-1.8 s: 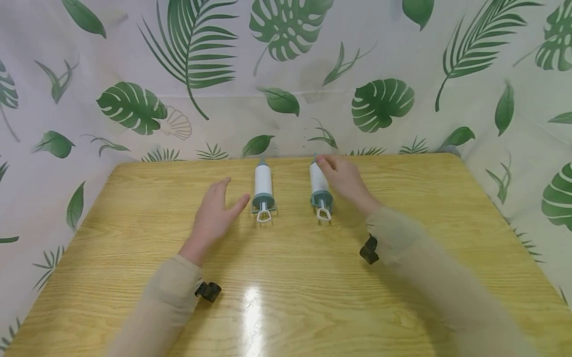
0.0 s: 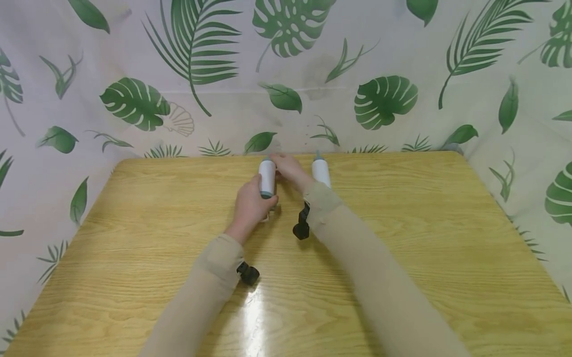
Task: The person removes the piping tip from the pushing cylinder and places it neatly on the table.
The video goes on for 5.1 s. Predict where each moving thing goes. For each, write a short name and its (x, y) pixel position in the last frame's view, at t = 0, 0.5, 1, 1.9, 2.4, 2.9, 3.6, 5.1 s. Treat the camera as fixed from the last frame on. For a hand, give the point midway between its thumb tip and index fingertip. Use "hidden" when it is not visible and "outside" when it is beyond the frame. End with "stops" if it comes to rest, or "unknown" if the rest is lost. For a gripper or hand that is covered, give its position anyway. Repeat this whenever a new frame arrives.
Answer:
white piping cylinder with teal plunger: (267, 180) (271, 180) (274, 186) (280, 206) (283, 211) (286, 217) (287, 224) (288, 225)
long teal piping tip: (274, 152) (279, 149) (296, 152) (321, 191) (326, 202) (328, 208) (332, 218) (335, 223)
teal screw ring: hidden (276, 156) (288, 162) (306, 197) (309, 205) (313, 214) (318, 220) (320, 223)
left hand: (279, 185) (280, 185) (279, 192) (280, 211) (281, 214) (285, 217) (290, 224) (293, 224)
right hand: (281, 157) (290, 156) (303, 161) (327, 194) (332, 195) (323, 206) (322, 216) (325, 220)

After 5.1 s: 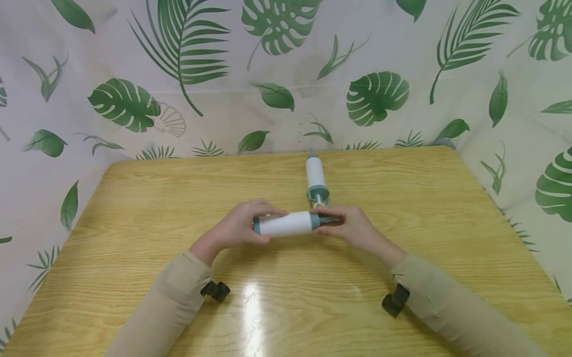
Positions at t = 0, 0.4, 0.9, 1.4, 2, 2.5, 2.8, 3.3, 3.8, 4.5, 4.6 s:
white piping cylinder with teal plunger: (283, 224) (281, 224) (281, 227) (281, 227) (282, 229) (281, 228) (281, 228) (282, 229) (280, 228) (275, 233) (275, 234)

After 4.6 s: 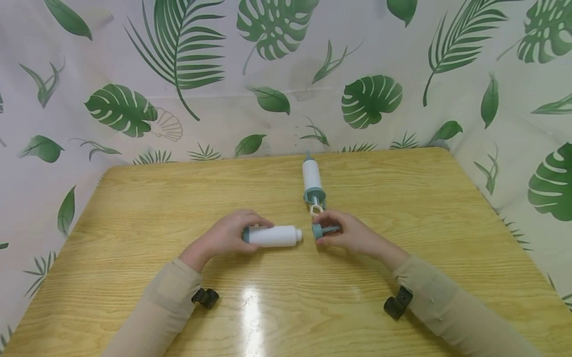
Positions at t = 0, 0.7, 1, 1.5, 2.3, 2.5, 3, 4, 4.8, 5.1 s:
white piping cylinder with teal plunger: (272, 236) (271, 236) (271, 232) (271, 230) (258, 226) stops
long teal piping tip: (332, 229) (330, 231) (329, 231) (325, 232) (310, 236) (309, 233) (308, 231) (303, 231) (292, 228) (297, 225)
teal screw ring: (317, 231) (316, 233) (316, 234) (312, 235) (297, 236) (298, 233) (294, 231) (295, 232) (304, 228) (312, 226)
left hand: (277, 231) (278, 230) (280, 229) (282, 227) (304, 233) (305, 232) (301, 228) (303, 230) (300, 227) (301, 223)
right hand: (321, 228) (320, 230) (319, 230) (315, 230) (305, 232) (304, 231) (313, 228) (311, 227) (311, 225) (317, 223)

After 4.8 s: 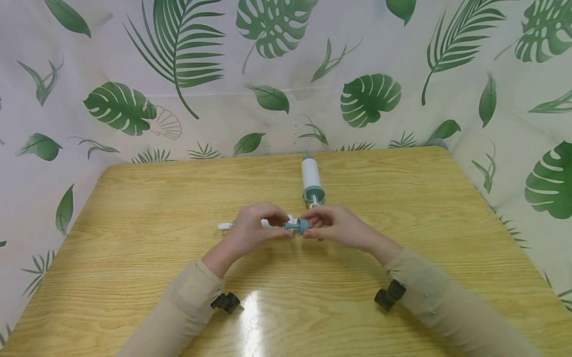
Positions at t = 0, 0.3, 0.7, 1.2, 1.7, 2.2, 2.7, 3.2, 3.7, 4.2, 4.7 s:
long teal piping tip: (291, 226) (296, 223) (306, 222) (316, 221) (319, 226) (322, 228) (323, 228) (322, 226) stops
teal screw ring: (303, 226) (311, 224) (328, 219) (338, 219) (342, 224) (344, 227) stops
left hand: (299, 225) (300, 221) (307, 219) (320, 221) (323, 225) (322, 227) (321, 227) (319, 226) (318, 209) (315, 193) (321, 186)
right hand: (310, 223) (316, 221) (332, 215) (341, 216) (345, 219) (346, 223) (346, 225) (347, 222) (349, 212) (338, 187) (326, 162)

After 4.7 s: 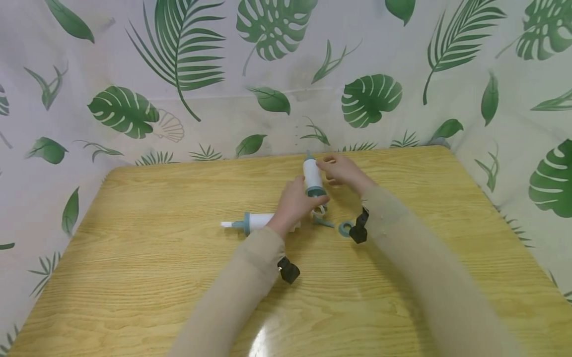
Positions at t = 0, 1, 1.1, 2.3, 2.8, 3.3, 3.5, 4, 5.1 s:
white piping cylinder with teal plunger: (313, 178) (315, 172) (316, 170) (301, 167) (293, 169) (289, 170) (288, 173) (286, 177) (287, 182)
left hand: (323, 186) (321, 184) (321, 182) (293, 175) (280, 172) (292, 175) (291, 176) (289, 178) (293, 183)
right hand: (327, 163) (322, 153) (323, 151) (327, 153) (323, 159) (319, 166) (317, 170) (316, 172) (316, 178)

